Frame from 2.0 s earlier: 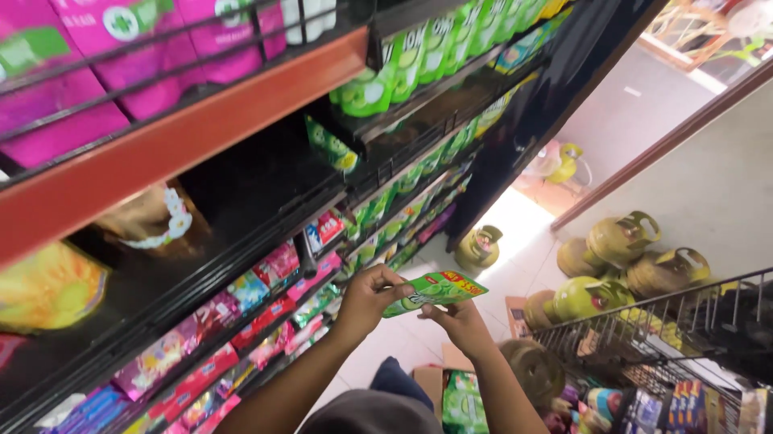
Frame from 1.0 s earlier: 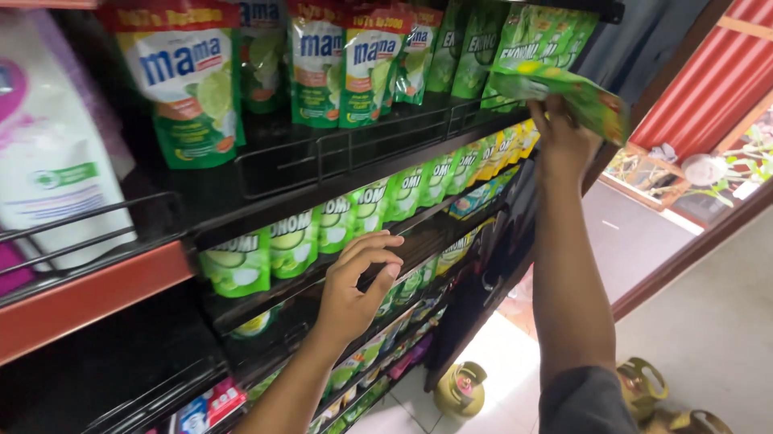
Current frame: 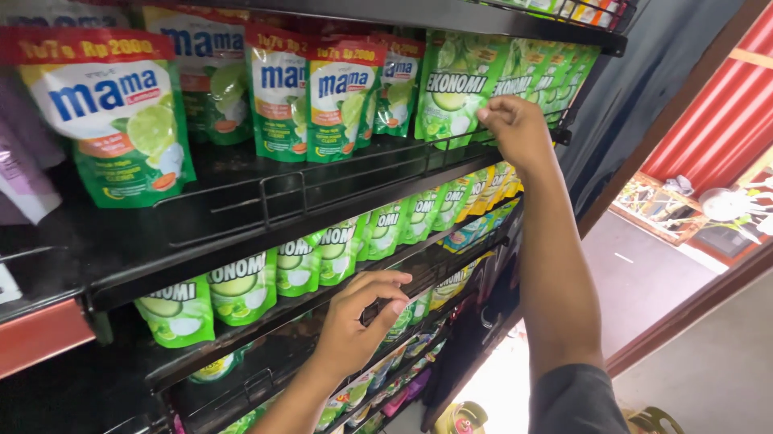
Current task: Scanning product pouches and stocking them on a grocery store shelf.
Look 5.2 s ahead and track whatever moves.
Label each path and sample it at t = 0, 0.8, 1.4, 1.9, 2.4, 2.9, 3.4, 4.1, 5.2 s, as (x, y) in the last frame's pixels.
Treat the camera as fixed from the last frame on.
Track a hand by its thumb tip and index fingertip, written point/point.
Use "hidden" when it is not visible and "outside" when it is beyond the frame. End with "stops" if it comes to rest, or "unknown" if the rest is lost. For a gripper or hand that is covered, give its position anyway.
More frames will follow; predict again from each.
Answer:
green Ekonomi pouch: (455, 92) (481, 97) (481, 113) hidden hidden hidden hidden hidden hidden
left hand: (402, 306)/(401, 301) (406, 318)/(408, 313) outside outside outside outside outside outside outside
right hand: (480, 112)/(483, 115) (500, 114)/(506, 108) (530, 189)/(530, 190) outside outside outside outside outside outside

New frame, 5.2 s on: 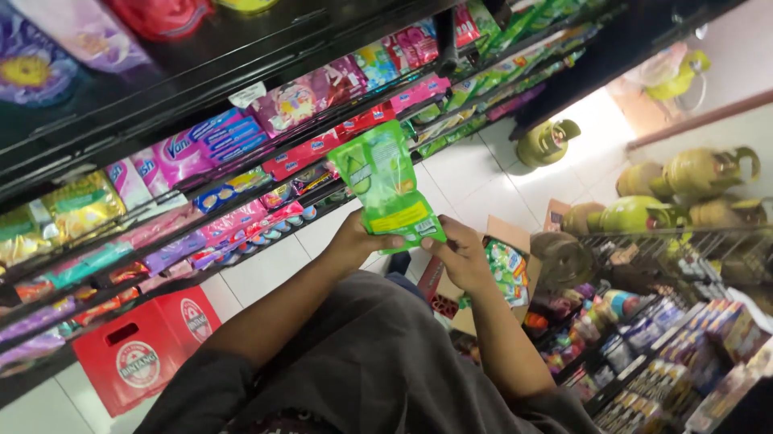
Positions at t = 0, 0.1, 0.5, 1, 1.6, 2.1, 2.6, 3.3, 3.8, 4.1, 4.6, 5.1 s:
green Ekonomi pouch: (386, 187) (379, 186) (365, 187) (346, 200) (269, 225) (253, 243) (301, 225) (386, 167) (426, 154) (488, 137) (613, 104) outside
black barcode scanner: (446, 36) (446, 36) (446, 36) (455, 46) (390, 226) (357, 276) (396, 257) (470, 31) (461, 46) stops
left hand: (400, 240)/(404, 213) (398, 228)/(401, 202) (388, 213)/(373, 186) (376, 216)/(354, 196) (299, 243)/(280, 220) (275, 266)/(262, 241) (314, 249)/(298, 220) (368, 185)/(392, 162) (432, 147)/(449, 136) (482, 153)/(475, 121) (584, 99)/(592, 74) outside
right hand: (424, 242)/(421, 238) (427, 236)/(423, 233) (480, 61)/(450, 87) (449, 88)/(441, 84) (393, 240)/(395, 239) (355, 294)/(361, 297) (391, 271)/(389, 267) (474, 38)/(470, 47) (485, 37)/(485, 27) (539, 132)/(507, 130) (587, 127)/(581, 121) outside

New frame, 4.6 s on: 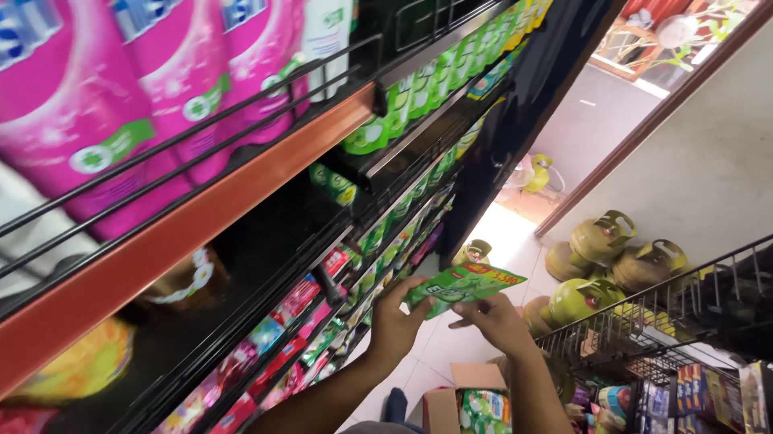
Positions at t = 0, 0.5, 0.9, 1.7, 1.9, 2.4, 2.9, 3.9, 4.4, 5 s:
green Ekonomi pouch: (461, 287) (577, 32) outside outside outside outside outside hidden hidden hidden
left hand: (433, 300)/(429, 279) (500, 134)/(493, 98) outside outside outside outside outside outside/(398, 432) outside outside
right hand: (457, 303)/(452, 297) (563, 48)/(579, 25) outside outside outside outside outside outside outside outside

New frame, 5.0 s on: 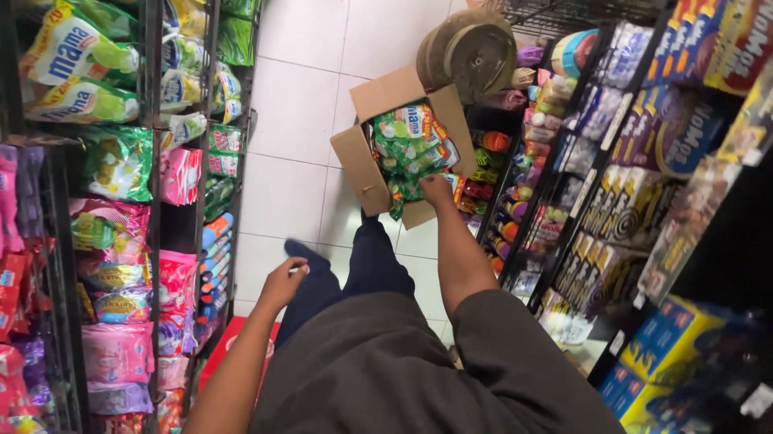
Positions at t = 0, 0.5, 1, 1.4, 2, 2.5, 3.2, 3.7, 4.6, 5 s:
Mama Lemon pouch: (432, 188) (432, 188) (442, 186) (440, 183) (434, 185) (438, 185) (430, 169) (428, 174) outside outside
left hand: (306, 268)/(304, 261) (298, 289)/(295, 284) (306, 287)/(304, 282) (301, 292)/(299, 287) (307, 291)/(305, 286) (309, 293)/(306, 289) (313, 284)/(309, 280) (309, 282)/(307, 276) outside/(211, 376) (151, 415)/(139, 374)
right hand: (418, 179)/(425, 179) (427, 147)/(432, 141) (416, 195)/(421, 196) (439, 183)/(444, 186) (390, 192)/(397, 198) (400, 173)/(403, 176) (434, 162)/(438, 162) (434, 183)/(440, 182) (203, 361)/(197, 347) (145, 407)/(175, 399)

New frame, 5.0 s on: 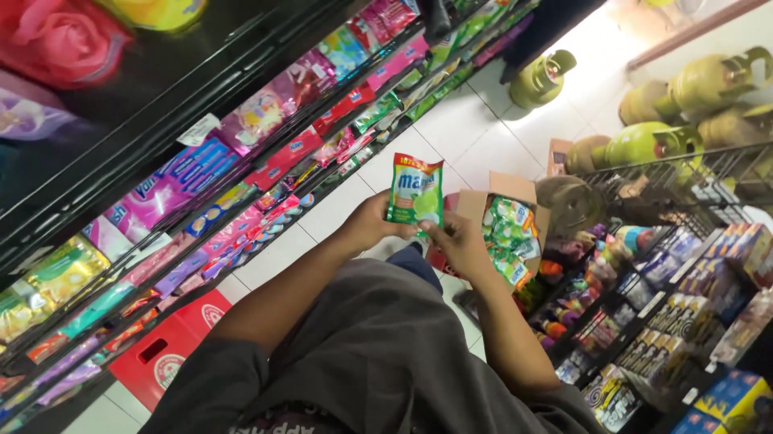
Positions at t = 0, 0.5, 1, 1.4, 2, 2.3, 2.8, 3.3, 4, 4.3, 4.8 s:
black barcode scanner: (436, 17) (436, 17) outside (467, 79) (397, 256) (393, 297) (393, 308) (398, 286) outside outside outside
Mama Lemon pouch: (415, 193) (404, 149) (389, 145) (339, 172) (295, 225) (300, 248) (322, 284) (322, 267) (393, 170) (459, 123) outside
left hand: (415, 232)/(418, 203) (406, 163)/(416, 152) (419, 173)/(388, 142) (377, 195)/(340, 169) (325, 258)/(294, 223) (322, 281)/(296, 244) (325, 292)/(330, 274) (332, 284)/(328, 262) (348, 192)/(404, 146) (447, 146)/(465, 97) outside
right hand: (423, 223)/(428, 236) (423, 192)/(412, 185) (445, 3)/(453, 11) (457, 136)/(447, 87) (409, 285)/(409, 281) (393, 328)/(397, 322) (408, 308)/(383, 301) (407, 286)/(386, 279) outside (443, 10)/outside outside

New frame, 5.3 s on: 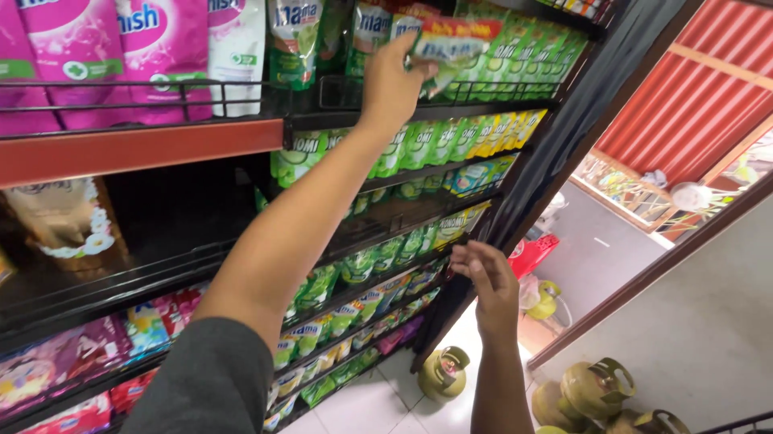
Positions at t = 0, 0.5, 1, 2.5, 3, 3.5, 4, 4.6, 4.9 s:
left hand: (433, 69)/(426, 46) (424, 49)/(420, 40) (427, 61)/(421, 46) (518, 264)/(509, 256) outside outside outside outside outside
right hand: (475, 261)/(471, 243) (493, 288)/(486, 277) (484, 305)/(476, 297) outside outside outside outside outside outside

